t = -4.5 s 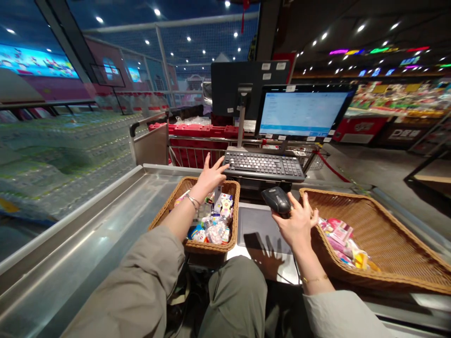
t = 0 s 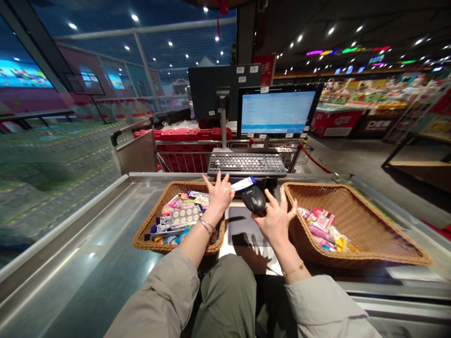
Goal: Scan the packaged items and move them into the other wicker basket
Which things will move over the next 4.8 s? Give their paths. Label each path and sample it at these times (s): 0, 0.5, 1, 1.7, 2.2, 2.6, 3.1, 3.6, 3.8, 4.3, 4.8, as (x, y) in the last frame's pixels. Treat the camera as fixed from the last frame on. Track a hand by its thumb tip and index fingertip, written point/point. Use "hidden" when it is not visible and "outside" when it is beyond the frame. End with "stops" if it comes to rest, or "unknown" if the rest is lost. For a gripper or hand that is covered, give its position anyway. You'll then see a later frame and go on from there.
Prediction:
black handheld barcode scanner: (254, 199) (254, 201) (255, 201) (327, 197) (388, 216) (358, 205) (298, 190) (259, 192) stops
long white and blue candy pack: (241, 184) (242, 183) (242, 182) (290, 190) (318, 218) (318, 218) hidden hidden hidden hidden hidden
left hand: (232, 191)/(233, 189) (233, 190)/(234, 188) (235, 189)/(235, 187) (276, 191)/(275, 191) (310, 202)/(320, 200) (288, 203)/(294, 191) (246, 200)/(246, 186) (207, 204)/(208, 193) (204, 206)/(205, 198) (209, 200)/(213, 202) (206, 198)/(209, 201)
right hand: (256, 210)/(257, 208) (257, 211)/(258, 207) (258, 212)/(259, 209) (321, 205)/(327, 204) (375, 221)/(397, 216) (348, 212)/(362, 205) (292, 199)/(296, 198) (257, 199)/(260, 199) (254, 201)/(257, 200) (257, 202)/(259, 202) (257, 203)/(260, 202)

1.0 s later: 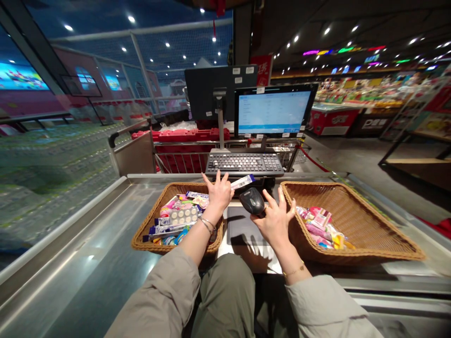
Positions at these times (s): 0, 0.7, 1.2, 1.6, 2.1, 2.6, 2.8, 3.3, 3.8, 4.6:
black handheld barcode scanner: (252, 201) (323, 195) (382, 213) (353, 203) (295, 189) (256, 191) stops
long white and blue candy pack: (240, 182) (287, 189) (315, 216) (315, 216) hidden hidden hidden hidden hidden hidden
left hand: (232, 188)/(233, 187) (273, 191)/(272, 191) (307, 200)/(316, 198) (285, 202)/(291, 189) (244, 200)/(244, 186) (205, 204)/(206, 193) (202, 206)/(203, 198) (208, 201)/(212, 202) (204, 198)/(207, 201) (208, 198)/(205, 195)
right hand: (256, 211)/(256, 208) (317, 203)/(323, 202) (370, 218)/(391, 212) (343, 210)/(357, 202) (289, 198)/(293, 197) (254, 198)/(257, 198) (252, 201)/(254, 200) stops

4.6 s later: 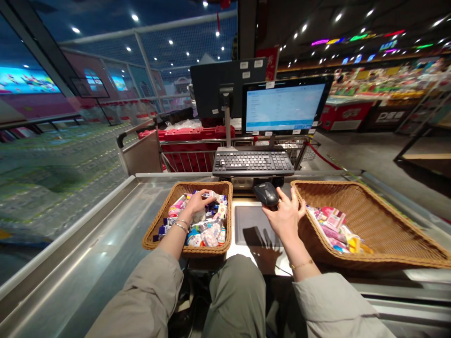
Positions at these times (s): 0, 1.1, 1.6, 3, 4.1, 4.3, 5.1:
black handheld barcode scanner: (266, 194) (268, 195) (266, 195) (265, 199) (305, 193) (336, 196) (395, 210)
small white and yellow candy packet: hidden (215, 202) (211, 202) (245, 184) (268, 184) (289, 192) (329, 216)
left hand: (215, 198)/(213, 194) (212, 205)/(208, 204) (213, 204)/(208, 203) (240, 188)/(238, 181) (262, 186)/(260, 179) (281, 192)/(281, 184) (318, 203)/(325, 191)
right hand: (264, 203)/(267, 202) (267, 204)/(269, 202) (266, 204)/(268, 202) (267, 209)/(268, 206) (301, 203)/(305, 202) (328, 204)/(338, 198) (381, 216)/(403, 209)

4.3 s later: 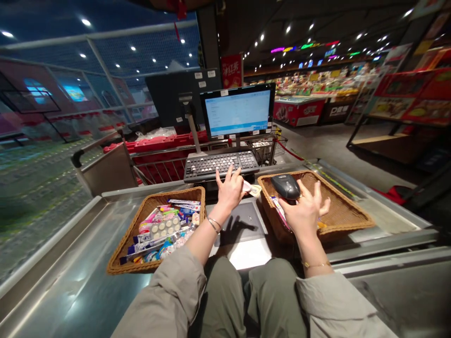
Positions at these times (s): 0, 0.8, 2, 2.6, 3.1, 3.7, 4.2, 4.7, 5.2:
black handheld barcode scanner: (286, 187) (328, 191) (244, 186) (243, 188) stops
small white and yellow candy packet: (252, 189) (286, 204) hidden hidden hidden hidden hidden hidden hidden
left hand: (246, 190)/(244, 183) (276, 195)/(280, 183) (192, 205)/(196, 197) (196, 214)/(193, 217) (179, 199)/(180, 202) (164, 209)/(169, 210) (172, 210)/(171, 203) (189, 217)/(188, 208) (179, 197)/(175, 206)
right hand: (280, 195)/(288, 188) (319, 197)/(333, 189) (240, 194)/(245, 191) (240, 197)/(245, 194) unknown

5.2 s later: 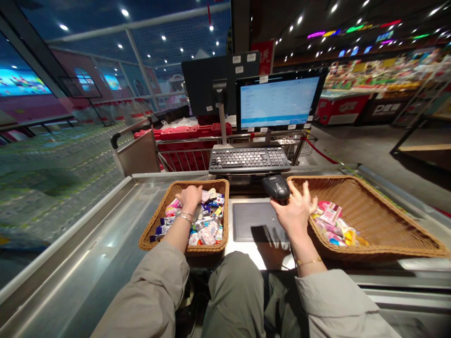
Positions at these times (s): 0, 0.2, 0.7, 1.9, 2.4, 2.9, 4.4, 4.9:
black handheld barcode scanner: (276, 188) (275, 188) (276, 188) (271, 191) (268, 193) (268, 194) (403, 203) (326, 184)
small white and yellow candy packet: hidden (210, 198) (210, 197) (241, 182) (248, 181) (249, 180) (325, 210) hidden
left hand: (203, 186)/(198, 194) (201, 191)/(196, 194) (210, 203)/(203, 198) (237, 188)/(235, 181) (243, 188)/(243, 178) (244, 187)/(244, 177) (317, 200)/(322, 182) (267, 193)/(267, 178)
right hand: (272, 197)/(276, 195) (271, 197)/(275, 195) (272, 197)/(276, 196) (270, 200)/(274, 198) (269, 202)/(270, 200) (269, 203)/(270, 200) (383, 207)/(407, 203) (317, 194)/(325, 186)

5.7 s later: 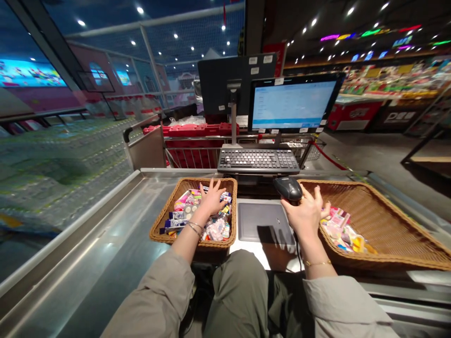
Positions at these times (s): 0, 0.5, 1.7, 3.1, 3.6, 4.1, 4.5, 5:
black handheld barcode scanner: (288, 189) (286, 190) (287, 189) (287, 190) (287, 190) (286, 190) (283, 192) (279, 193)
small white and yellow candy packet: hidden hidden hidden (220, 193) (222, 195) (224, 184) (242, 180) (256, 180)
left hand: (226, 201)/(226, 190) (230, 216)/(231, 205) (218, 201)/(214, 195) (218, 194)/(215, 192) (220, 199)/(217, 198) (221, 190)/(219, 186) (238, 187)/(237, 181) (250, 188)/(250, 180)
right hand: (283, 196)/(288, 192) (282, 197)/(287, 192) (283, 197)/(288, 192) (283, 198)/(288, 194) (283, 198)/(287, 194) (283, 199)/(286, 200) (281, 201)/(285, 200) (280, 203)/(282, 201)

